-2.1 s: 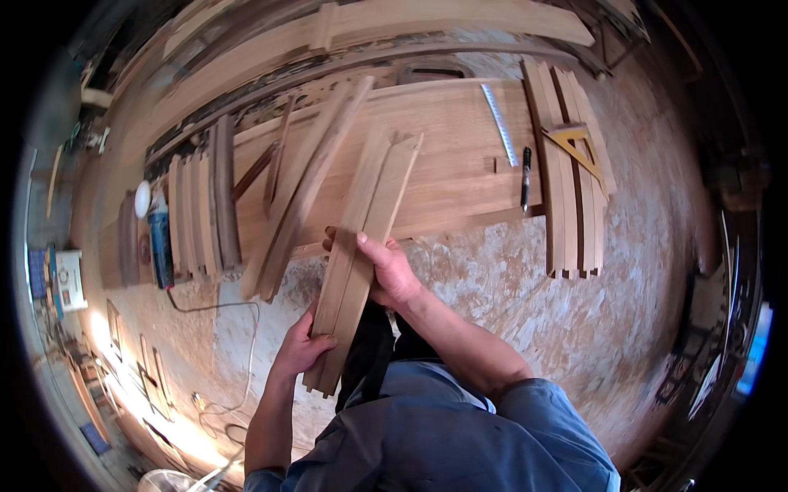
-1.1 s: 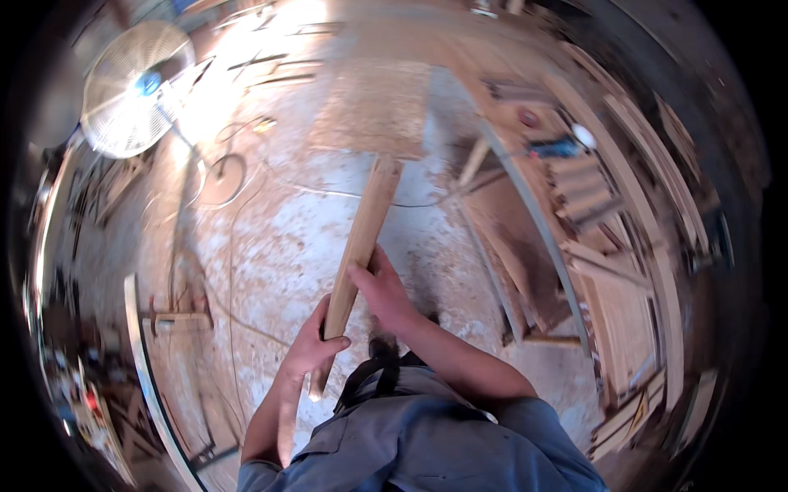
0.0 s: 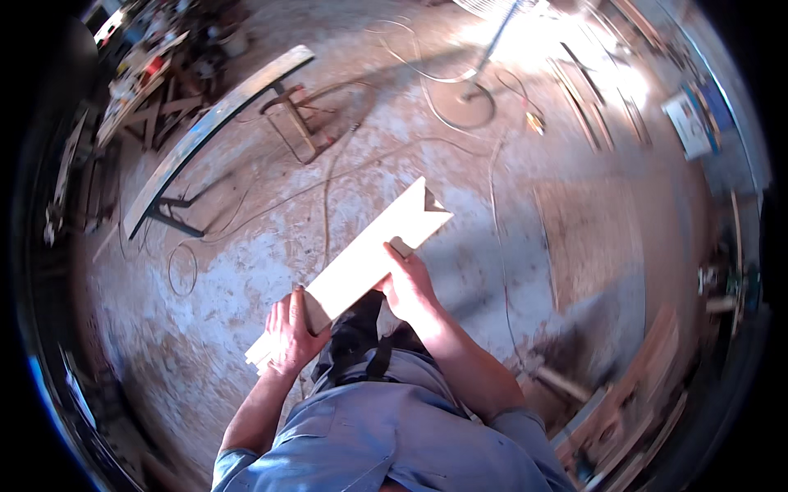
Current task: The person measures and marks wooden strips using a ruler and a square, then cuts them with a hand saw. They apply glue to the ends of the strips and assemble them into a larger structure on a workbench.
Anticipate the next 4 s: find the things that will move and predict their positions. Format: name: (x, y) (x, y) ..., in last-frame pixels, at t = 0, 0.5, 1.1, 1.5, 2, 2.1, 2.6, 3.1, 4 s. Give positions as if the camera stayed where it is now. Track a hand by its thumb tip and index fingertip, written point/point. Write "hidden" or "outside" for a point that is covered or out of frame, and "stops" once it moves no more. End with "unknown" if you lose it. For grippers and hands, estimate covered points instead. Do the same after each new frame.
wooden strip with mitered end: (364, 269) (322, 164) (315, 23) outside outside outside outside outside (255, 22)
wooden strip with mitered end: (351, 256) (312, 156) (305, 23) outside outside outside outside outside (258, 22)
left hand: (323, 325)/(298, 287) (303, 212)/(280, 177) (313, 49)/(285, 45) (315, 5)/(293, 7) outside outside outside outside (268, 2)/(270, 8)
right hand: (383, 245)/(376, 242) (351, 126)/(346, 135) (326, 1)/(320, 16) outside outside outside outside outside (229, 30)/(232, 30)

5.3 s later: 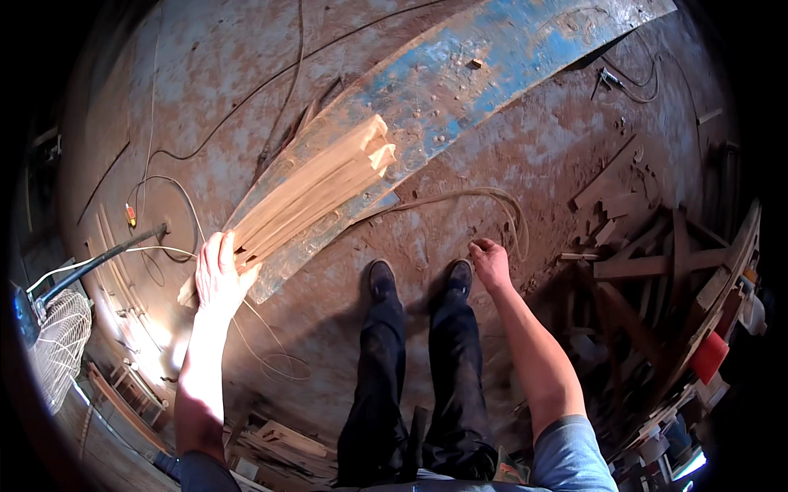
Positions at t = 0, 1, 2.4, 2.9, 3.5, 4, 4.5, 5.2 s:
wooden strip with mitered end: (293, 219) (276, 209) (158, 204) (181, 193) (293, 205) (410, 414) outside outside
wooden strip with mitered end: (281, 199) (264, 187) (162, 137) (188, 125) (278, 174) (261, 224) stops
left hand: (251, 265)/(228, 230) (240, 281)/(215, 238) (211, 292)/(183, 268) (227, 284)/(194, 259) (252, 275)/(242, 244) (362, 468)/(368, 438) outside outside
right hand: (470, 245)/(470, 245) (469, 234)/(469, 234) (439, 179)/(439, 180) (401, 182)/(401, 182) (448, 211)/(449, 214) (591, 377)/(588, 379) (593, 483)/(596, 482) outside

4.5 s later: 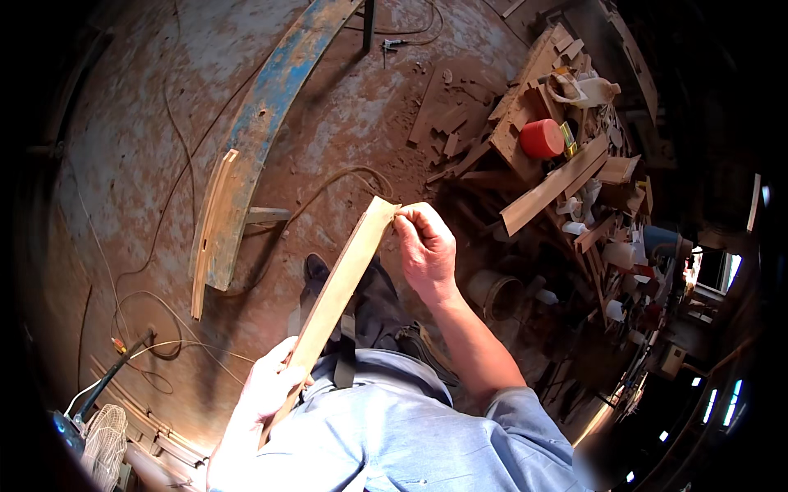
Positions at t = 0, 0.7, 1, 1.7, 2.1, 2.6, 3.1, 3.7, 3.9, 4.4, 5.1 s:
wooden strip with mitered end: (330, 305) (339, 316) (343, 320) (346, 325) (345, 330) (348, 333) (347, 335) (354, 338) stops
left hand: (302, 373)/(307, 345) (311, 388)/(313, 354) (316, 390)/(317, 357) (319, 390)/(318, 360) (323, 394)/(319, 362) (326, 396)/(321, 365) (327, 400)/(321, 368) stops
right hand: (395, 221)/(396, 220) (407, 234)/(408, 228) (414, 241)/(417, 234) (419, 273)/(421, 269) (416, 284)/(417, 280) (424, 284)/(427, 281) (431, 290)/(432, 288) (435, 269)/(436, 266) (429, 265)/(430, 262) (433, 266)/(433, 261) (423, 303)/(433, 296)

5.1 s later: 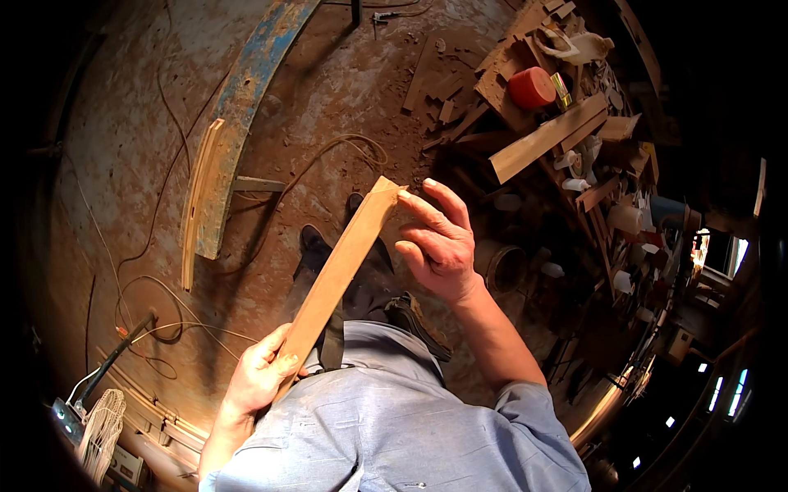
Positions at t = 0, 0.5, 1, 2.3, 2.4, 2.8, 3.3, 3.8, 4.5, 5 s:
wooden strip with mitered end: (327, 289) (325, 289) (325, 290) (318, 288) (319, 287) (319, 290) (319, 276) (439, 239) (485, 245) (470, 261)
small white glue bottle: (575, 184) (575, 184) (575, 184) (575, 184) (575, 184) (575, 184) (575, 184) (575, 184) (572, 187) (563, 204)
left hand: (300, 359)/(301, 326) (299, 360)/(299, 328) (296, 360)/(297, 327) (290, 358)/(291, 325) (291, 357)/(292, 326) (293, 357)/(293, 326) (296, 338)/(297, 304) (437, 307)/(417, 277) (486, 312)/(466, 282) (471, 320)/(451, 294)
right hand: (398, 243)/(410, 235) (396, 244)/(407, 236) (391, 249)/(402, 239) (391, 247)/(405, 236) (392, 247)/(407, 237) (390, 255)/(408, 243) (479, 248)/(478, 236) (553, 191)/(560, 197) (568, 188)/(564, 179) (556, 213)/(553, 200)

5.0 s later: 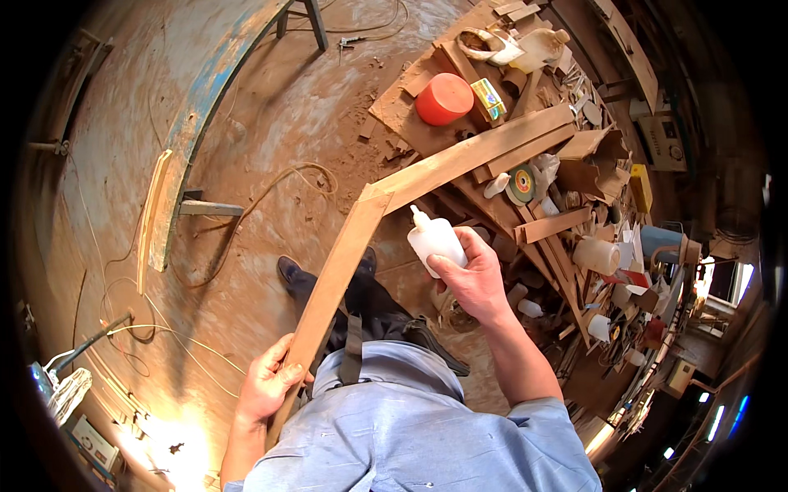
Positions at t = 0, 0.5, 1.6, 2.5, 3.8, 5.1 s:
wooden strip with mitered end: (323, 305) (321, 313) (323, 315) (313, 300) (308, 303) (174, 348)
small white glue bottle: (436, 244) (412, 239) (409, 241) (502, 215) (508, 201) (508, 201)
left hand: (304, 367)/(302, 336) (298, 374)/(300, 342) (302, 372)/(300, 343) (299, 359)/(300, 329) (290, 366)/(292, 335) (185, 385)/(186, 369)
right hand: (429, 256)/(433, 238) (412, 252)/(417, 236) (410, 255)/(418, 240) (498, 219)/(499, 214) (500, 219)/(495, 220) (241, 237)/(240, 234)

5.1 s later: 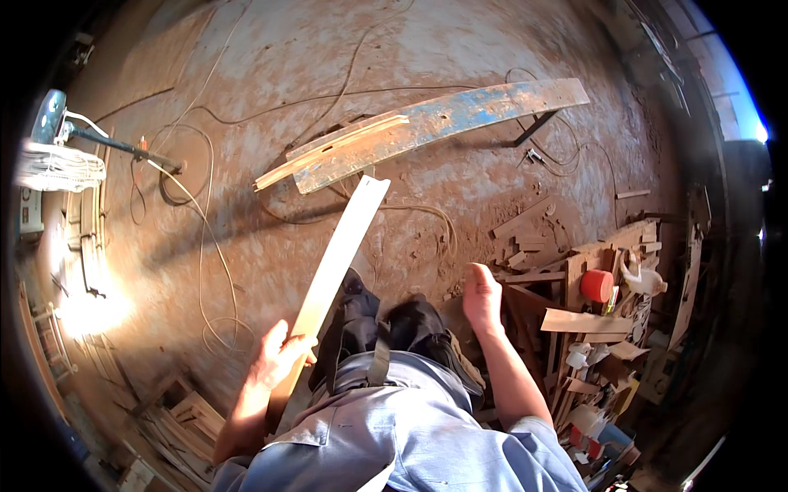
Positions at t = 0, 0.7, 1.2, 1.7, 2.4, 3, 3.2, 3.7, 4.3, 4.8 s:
wooden strip with mitered end: (320, 295) (272, 280) (256, 303) (256, 338) (250, 359) (259, 441) (277, 471) outside outside outside
wooden strip with mitered end: (330, 148) (330, 148) (330, 148) (330, 154) (322, 166) (303, 241) (258, 323) (225, 463) (222, 491) outside
left hand: (306, 339)/(310, 322) (271, 319)/(282, 318) (286, 340)/(279, 335) (286, 356)/(277, 356) (285, 393)/(286, 369) (289, 456)/(277, 433) (308, 480)/(295, 465) outside outside outside
right hand: (468, 272)/(467, 270) (382, 194)/(385, 195) (371, 170)/(373, 164) (369, 153)/(358, 139) (367, 160)/(369, 153) (353, 222)/(353, 209) (301, 291)/(298, 279) (235, 450)/(234, 443) (219, 474)/(221, 473) outside

